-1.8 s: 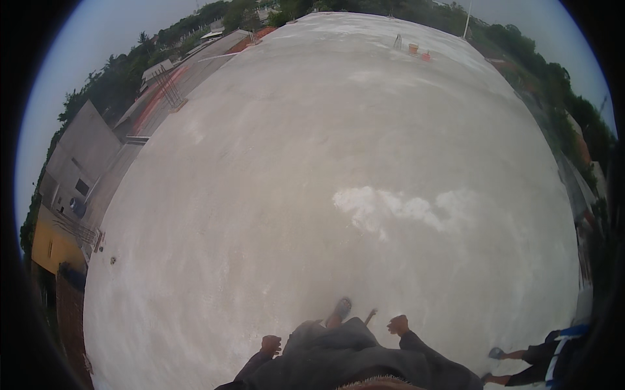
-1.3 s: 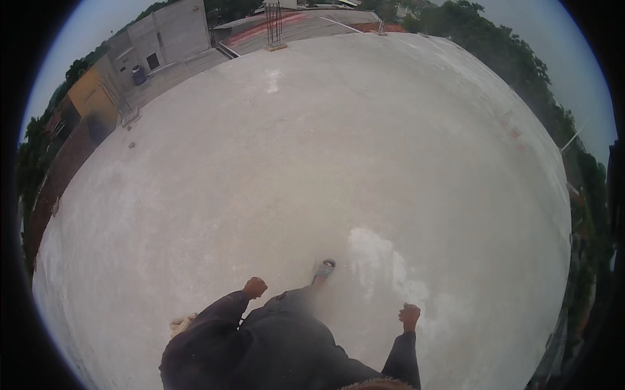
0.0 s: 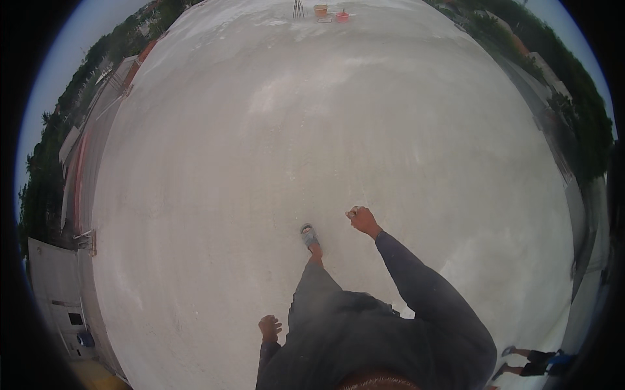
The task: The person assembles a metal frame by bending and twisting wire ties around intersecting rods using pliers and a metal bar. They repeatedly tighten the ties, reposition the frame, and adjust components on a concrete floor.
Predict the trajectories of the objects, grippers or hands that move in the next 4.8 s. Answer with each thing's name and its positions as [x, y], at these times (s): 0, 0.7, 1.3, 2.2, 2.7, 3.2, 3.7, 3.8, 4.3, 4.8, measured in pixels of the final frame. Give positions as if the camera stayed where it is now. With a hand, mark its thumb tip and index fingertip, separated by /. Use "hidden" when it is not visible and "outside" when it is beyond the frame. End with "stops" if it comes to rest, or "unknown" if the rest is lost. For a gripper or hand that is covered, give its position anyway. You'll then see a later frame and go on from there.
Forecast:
left hand: [271, 315]/[273, 314] [245, 158]/[247, 161] [235, 111]/[238, 114] [254, 43]/[253, 45] [257, 11]/[257, 13] [294, 2]/[294, 4] [318, 2]/[318, 4] [318, 2]/[318, 4] [314, 4]/[315, 5] [300, 7]/[300, 9]
right hand: [348, 215]/[352, 217] [357, 168]/[357, 173] [295, 60]/[297, 61] [303, 19]/[304, 21] [308, 14]/[309, 16] [317, 16]/[318, 17] [323, 26]/[323, 26] [323, 28]/[324, 27] [322, 29]/[323, 29] [324, 13]/[326, 15]

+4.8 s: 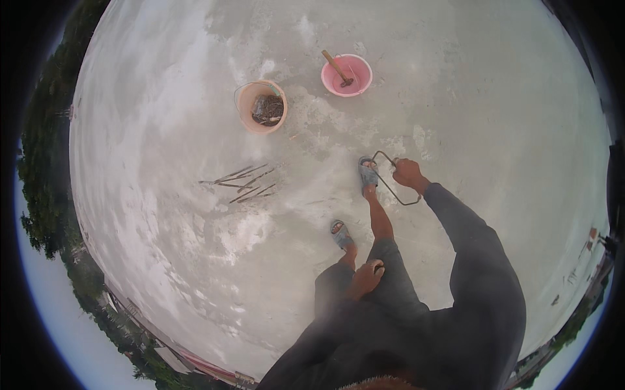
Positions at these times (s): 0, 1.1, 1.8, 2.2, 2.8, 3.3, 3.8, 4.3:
square rebar stirrup: [395, 178] [573, 237] [588, 228] [590, 229] [595, 232] [594, 234] [596, 240] [600, 248]
left hand: [382, 270]/[380, 264] [582, 213]/[576, 218] [595, 206]/[589, 207] [595, 216]/[591, 216] [597, 219]/[596, 219] [602, 220]/[601, 222] [602, 235]/[601, 236] [600, 245]/[599, 245]
right hand: [396, 172]/[395, 167] [563, 244]/[562, 237] [583, 234]/[582, 232] [583, 235]/[583, 233] [592, 254]/[587, 245] [590, 240]/[586, 239] [588, 244]/[585, 244] [593, 253]/[591, 254]

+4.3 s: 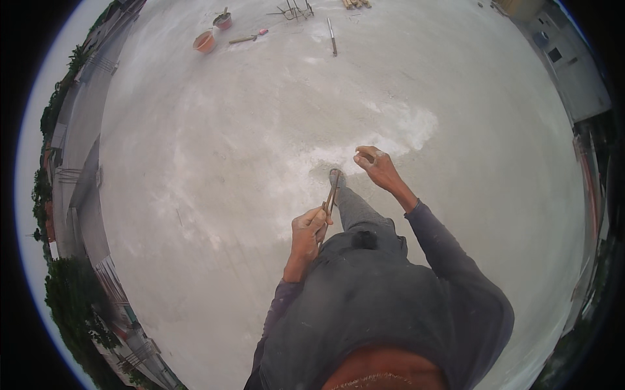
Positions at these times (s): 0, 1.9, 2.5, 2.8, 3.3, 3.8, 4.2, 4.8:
square rebar stirrup: [330, 200] [263, 12] [275, 25] stops
left hand: [322, 208]/[330, 216] [264, 10]/[264, 11] [284, 31]/[284, 30] [290, 37]/[292, 36] stops
right hand: [357, 157]/[358, 151] [299, 32]/[300, 33] [297, 38]/[296, 37] stops

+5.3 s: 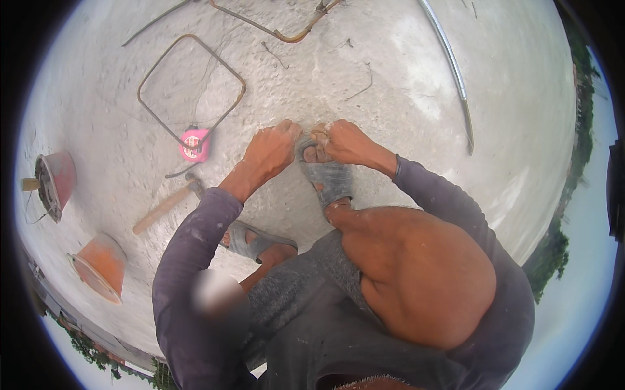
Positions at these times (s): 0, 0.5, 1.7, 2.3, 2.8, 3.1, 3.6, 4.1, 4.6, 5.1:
square rebar stirrup: [191, 90] [191, 90] [173, 81] [160, 88] [160, 87] [148, 91] [150, 93] [159, 89] [162, 92] [160, 87]
thin tie wire: [307, 135] [312, 169] [176, 8] [150, 34] [174, 79] [146, 58] [151, 51] [131, 44] [141, 45] [122, 59]
left hand: [288, 140]/[293, 134] [291, 178]/[295, 174] [172, 96]/[173, 85] [156, 76]/[150, 68] [144, 62]/[140, 55] [142, 63]/[136, 57] [151, 58]/[148, 47] [162, 51]/[163, 39] [173, 62]/[176, 52] [171, 54]/[175, 45]
right hand: [314, 152]/[314, 140] [318, 174]/[319, 180] [186, 25]/[185, 33] [152, 31]/[149, 42] [182, 82]/[185, 91] [163, 71]/[163, 76] [176, 63]/[178, 62] [176, 22]/[183, 18] [153, 43]/[179, 28] [158, 23]/[167, 11]

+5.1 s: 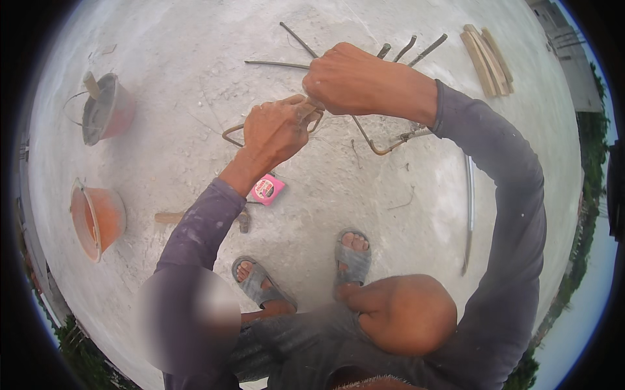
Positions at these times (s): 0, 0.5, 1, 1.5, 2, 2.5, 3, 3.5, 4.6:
square rebar stirrup: [272, 127] [272, 134] [272, 132] [222, 130] [166, 182] [148, 184] [164, 185] [155, 219] [171, 234]
long-handled steel pincer pliers: [295, 56] [295, 56] [295, 56] [295, 56] [302, 57] [293, 56] [295, 62] [300, 71] [298, 112]
thin tie wire: [314, 107] [324, 112] [327, 122] [267, 129] hidden hidden hidden hidden hidden
left hand: [310, 115]/[314, 110] [313, 128]/[311, 125] [311, 126]/[313, 123] [249, 129]/[254, 119] [170, 187]/[165, 175] [165, 182]/[159, 173] [167, 187]/[161, 177] [179, 204]/[174, 194] [184, 232]/[181, 228]
right hand: [327, 93]/[336, 89] [309, 98]/[329, 111] [325, 130]/[330, 149] [307, 30]/[325, 38] [325, 58]/[325, 58] [301, 60]/[305, 50] [311, 73]/[317, 62] [308, 86]/[309, 70] [304, 145]/[288, 137]

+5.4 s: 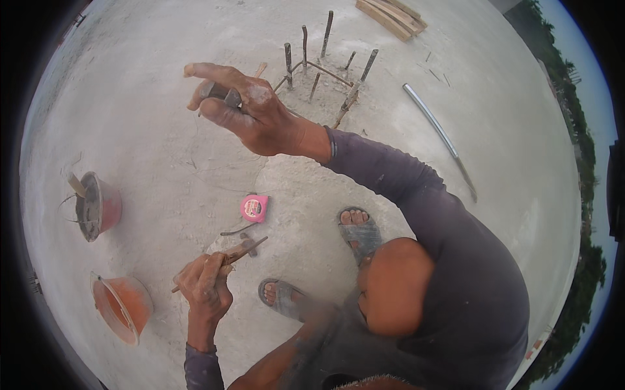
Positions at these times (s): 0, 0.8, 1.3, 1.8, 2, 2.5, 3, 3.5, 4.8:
square rebar stirrup: [223, 262] [244, 249] [243, 250] [242, 248] [241, 248] [241, 250] [247, 249] [242, 249] [242, 251]
long-handled steel pincer pliers: [221, 96] [333, 178] [307, 184] [299, 183] [294, 184] [299, 190] [306, 203] [302, 199] [312, 202]
thin tie wire: hidden [281, 231] [279, 225] [276, 224] [271, 224] [267, 225] [273, 233] [265, 228] [266, 231]
left hand: [227, 264]/[223, 257] [266, 242]/[267, 235] [265, 239]/[265, 234] [266, 236]/[262, 231] [265, 236]/[260, 231] [264, 236]/[259, 231] [273, 242]/[273, 235] [266, 235]/[266, 228] [267, 236]/[265, 229]
right hand: [206, 109]/[194, 79] [347, 190]/[328, 183] [317, 181]/[288, 179] [311, 175]/[277, 181] [306, 176]/[271, 180] [314, 185]/[276, 183] [311, 216]/[329, 196] [318, 197]/[288, 183] [339, 200]/[301, 185]

